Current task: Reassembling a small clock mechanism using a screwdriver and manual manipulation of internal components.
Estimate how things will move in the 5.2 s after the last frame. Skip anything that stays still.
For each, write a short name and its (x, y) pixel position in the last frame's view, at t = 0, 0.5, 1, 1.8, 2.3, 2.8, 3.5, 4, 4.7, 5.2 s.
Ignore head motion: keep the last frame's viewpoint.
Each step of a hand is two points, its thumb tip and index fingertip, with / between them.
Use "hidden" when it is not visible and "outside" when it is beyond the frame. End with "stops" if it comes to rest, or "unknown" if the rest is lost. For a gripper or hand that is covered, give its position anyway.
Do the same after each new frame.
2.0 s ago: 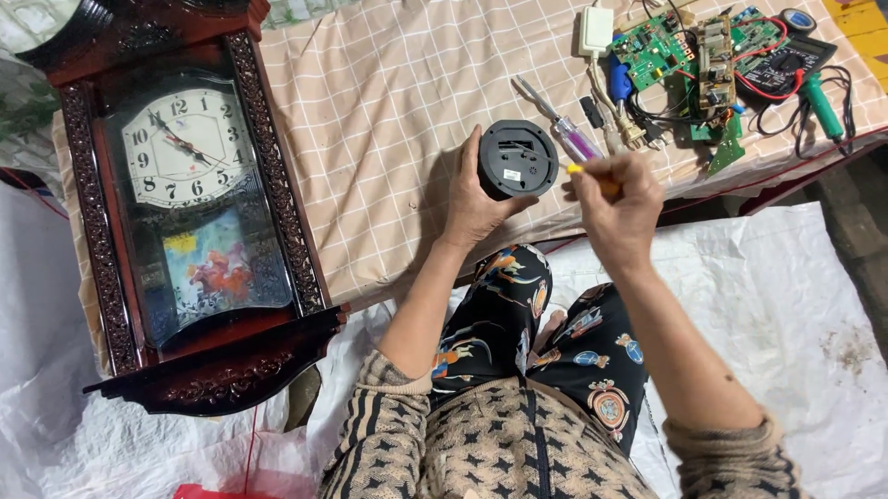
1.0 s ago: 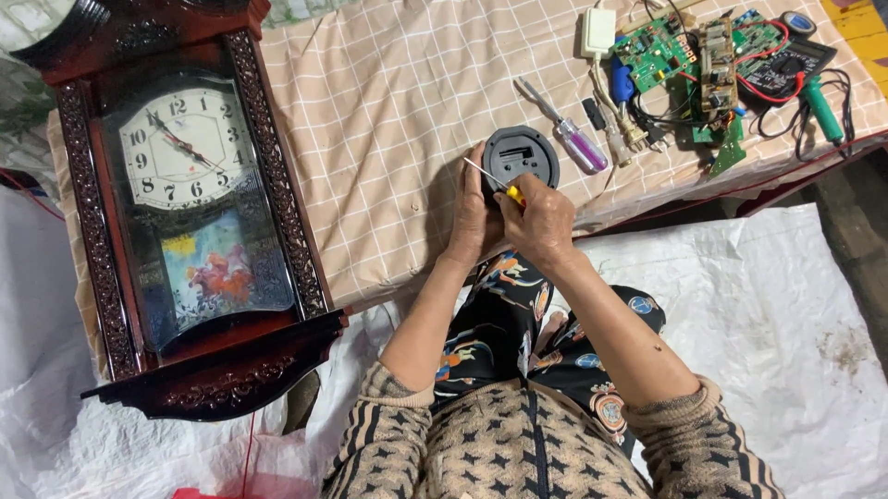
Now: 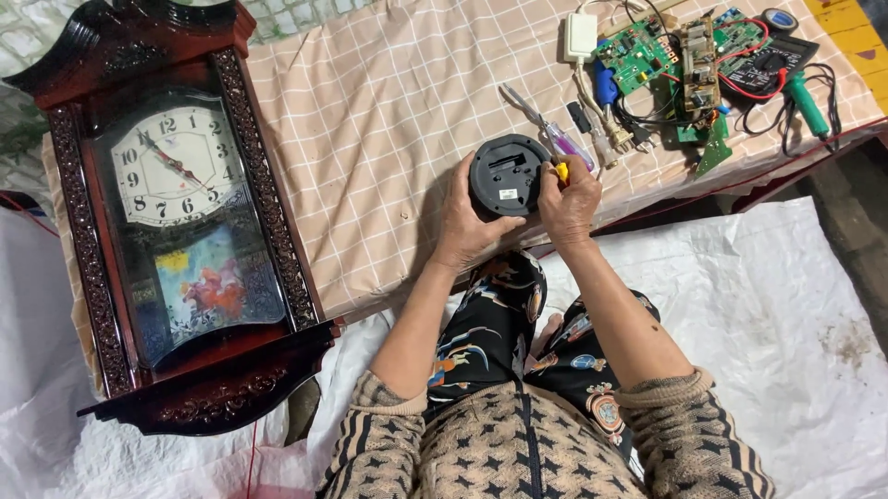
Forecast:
round black clock mechanism: (509, 176) (505, 174) (498, 166) (500, 173) (495, 167) (491, 167) (493, 168) (504, 174) (480, 172) (468, 150)
yellow-handled screwdriver: (559, 164) (564, 145) (579, 200) (532, 176) (547, 209) (560, 222) (554, 225) (530, 224) (509, 209) (493, 194)
left hand: (526, 222)/(475, 151) (455, 151)/(485, 145) (481, 142)/(486, 121) (494, 151)/(486, 122) (471, 135)/(487, 134) (463, 131)/(485, 140) (470, 157)/(482, 116) (486, 169)/(502, 121) (457, 160)/(441, 123) (466, 184)/(476, 165)
right hand: (549, 167)/(551, 163) (537, 155)/(541, 148) (572, 205)/(558, 201) (505, 193)/(510, 178) (563, 217)/(548, 207) (563, 225)/(553, 217) (559, 229)/(547, 222) (542, 232)/(540, 234) (534, 211)/(527, 216) (489, 187)/(481, 196)

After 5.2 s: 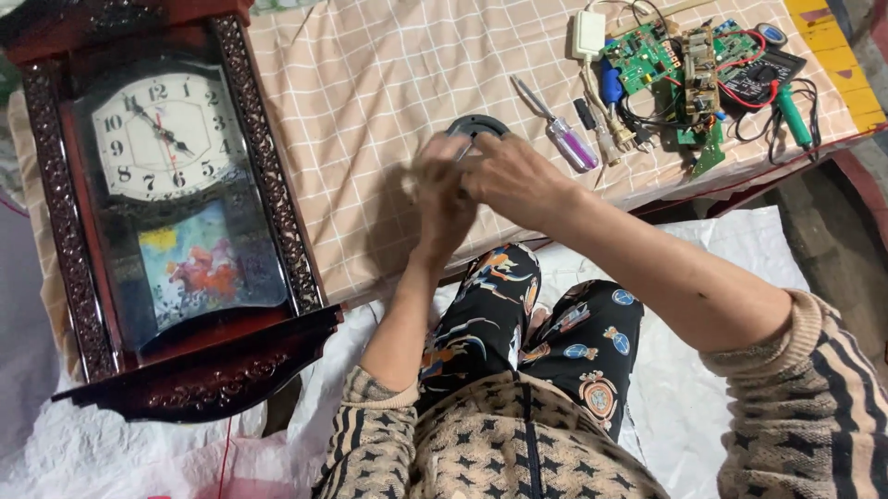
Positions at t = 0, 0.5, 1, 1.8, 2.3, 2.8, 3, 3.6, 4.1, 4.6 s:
yellow-handled screwdriver: (500, 185) (485, 169) (483, 162) (485, 146) (486, 159) (486, 154) (483, 168) (482, 158) (485, 155) hidden
left hand: (471, 174)/(484, 154) (485, 180)/(484, 180) (488, 178)/(483, 179) (487, 176)/(481, 180) (488, 179)/(483, 178) (490, 196)/(491, 174) (485, 188)/(486, 183) (487, 182)/(483, 178) stops
right hand: (496, 177)/(488, 186) (482, 161)/(512, 154) (485, 166)/(476, 158) (482, 158)/(484, 150) (490, 165)/(482, 161) (489, 159)/(495, 156) (483, 177)/(490, 175) (480, 163)/(483, 159) (475, 167)/(482, 136) (485, 170)/(480, 171)

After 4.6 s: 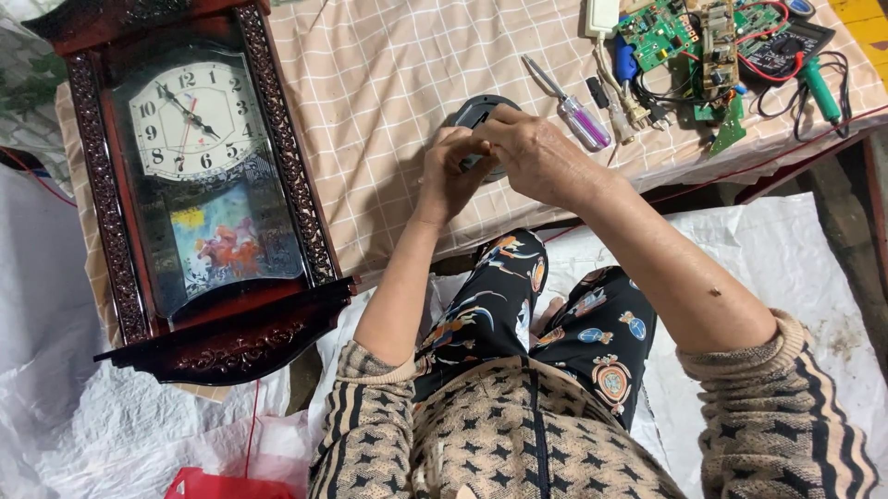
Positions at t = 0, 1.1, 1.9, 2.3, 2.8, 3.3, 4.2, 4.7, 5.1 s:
round black clock mechanism: (484, 125) (496, 139) (515, 122) stops
left hand: (500, 157)/(495, 156) (521, 179)/(465, 120) (520, 167)/(476, 102) (524, 154)/(513, 124) (530, 156)/(524, 152) (525, 157)/(528, 148) (530, 153)/(526, 151) (535, 155)/(525, 155) (540, 155)/(530, 152)
right hand: (491, 147)/(486, 148) (542, 153)/(534, 159) (537, 152)/(546, 164) (541, 155)/(549, 161) (541, 139)/(573, 143) (547, 140)/(550, 145) (548, 141)/(554, 150) (525, 134)/(572, 132) (533, 146)/(545, 139)

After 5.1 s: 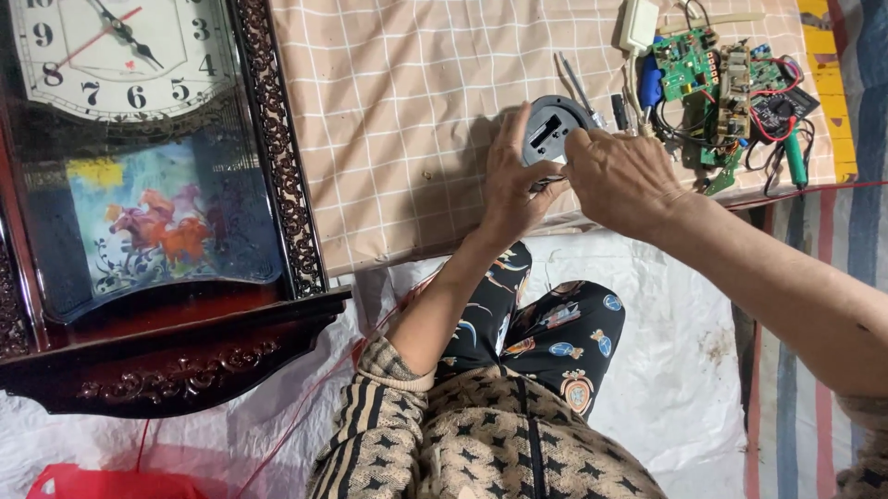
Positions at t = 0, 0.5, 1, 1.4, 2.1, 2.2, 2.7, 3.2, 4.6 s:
yellow-handled screwdriver: (559, 179) (565, 171) (589, 163) (583, 169) hidden hidden hidden hidden hidden
right hand: (575, 170)/(588, 165) (572, 162)/(576, 148) (575, 154)/(580, 142) (567, 167)/(570, 145) (566, 126)/(543, 126) (573, 128)/(549, 120) (596, 111)/(564, 114) (622, 110)/(587, 111) (604, 104)/(573, 98)

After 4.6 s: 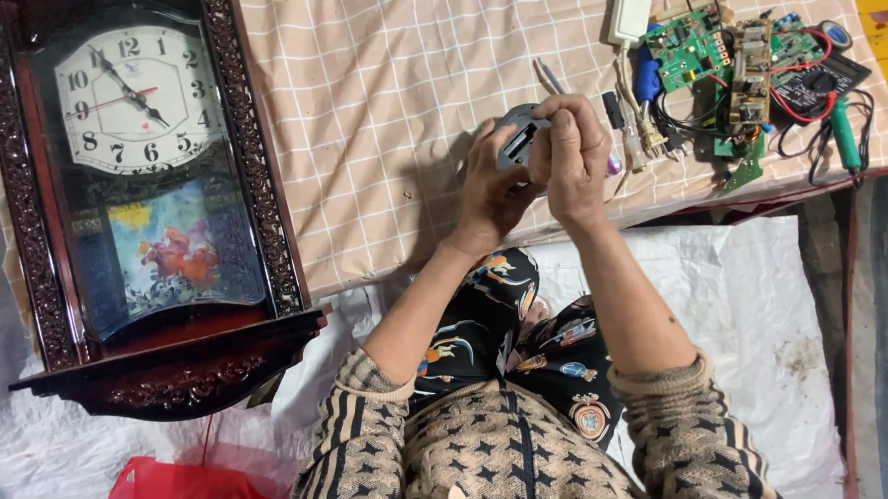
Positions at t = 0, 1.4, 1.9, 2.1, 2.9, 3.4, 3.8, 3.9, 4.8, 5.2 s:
round black clock mechanism: (522, 140) (523, 151) (520, 154) (525, 144) (528, 159) (516, 152) (526, 139) (525, 139) (524, 140) (529, 162)
left hand: (548, 179)/(535, 179) (543, 186)/(538, 188) (547, 179)/(539, 187) (544, 181)/(531, 190) (543, 185)/(534, 192) (538, 176)/(526, 177) (541, 170)/(525, 188) (538, 171)/(520, 191) (543, 181)/(535, 181) (540, 182)/(535, 186)
right hand: (566, 112)/(536, 109) (538, 151)/(515, 149) (538, 125)/(510, 128) (564, 135)/(539, 131) (540, 127)/(514, 137) (529, 132)/(503, 139) (546, 142)/(538, 126) (537, 143)/(524, 131) (543, 133)/(548, 108) (540, 130)/(511, 132)

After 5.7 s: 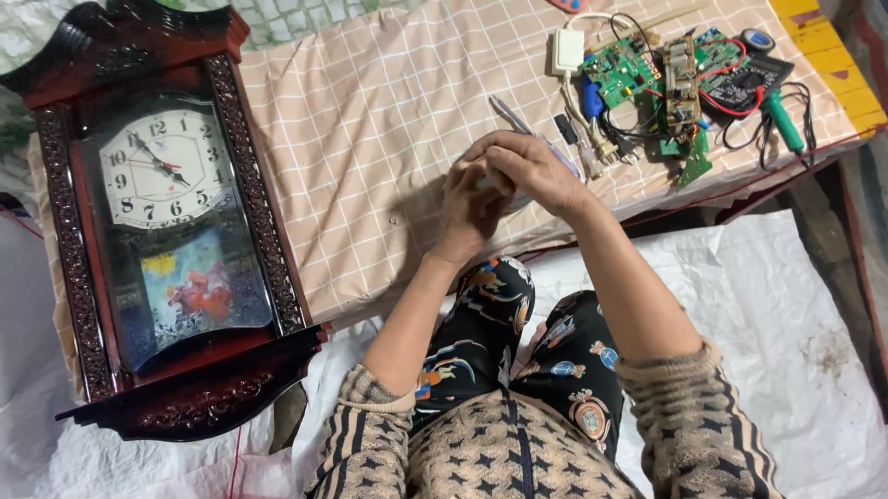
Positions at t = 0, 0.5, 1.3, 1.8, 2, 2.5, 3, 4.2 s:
round black clock mechanism: (497, 180) (502, 178) (502, 159) (499, 161) (496, 160) (505, 159) (509, 161) (501, 158)
yellow-handled screwdriver: hidden hidden (516, 168) (512, 184) (510, 181) (518, 184) (526, 188) (518, 175)
right hand: (491, 154)/(468, 164) (496, 144)/(474, 158) (514, 177)/(531, 173) (524, 167)/(523, 172) (509, 180)/(516, 178) (530, 191)/(518, 193) (550, 182)/(543, 187) (517, 185)/(520, 164)

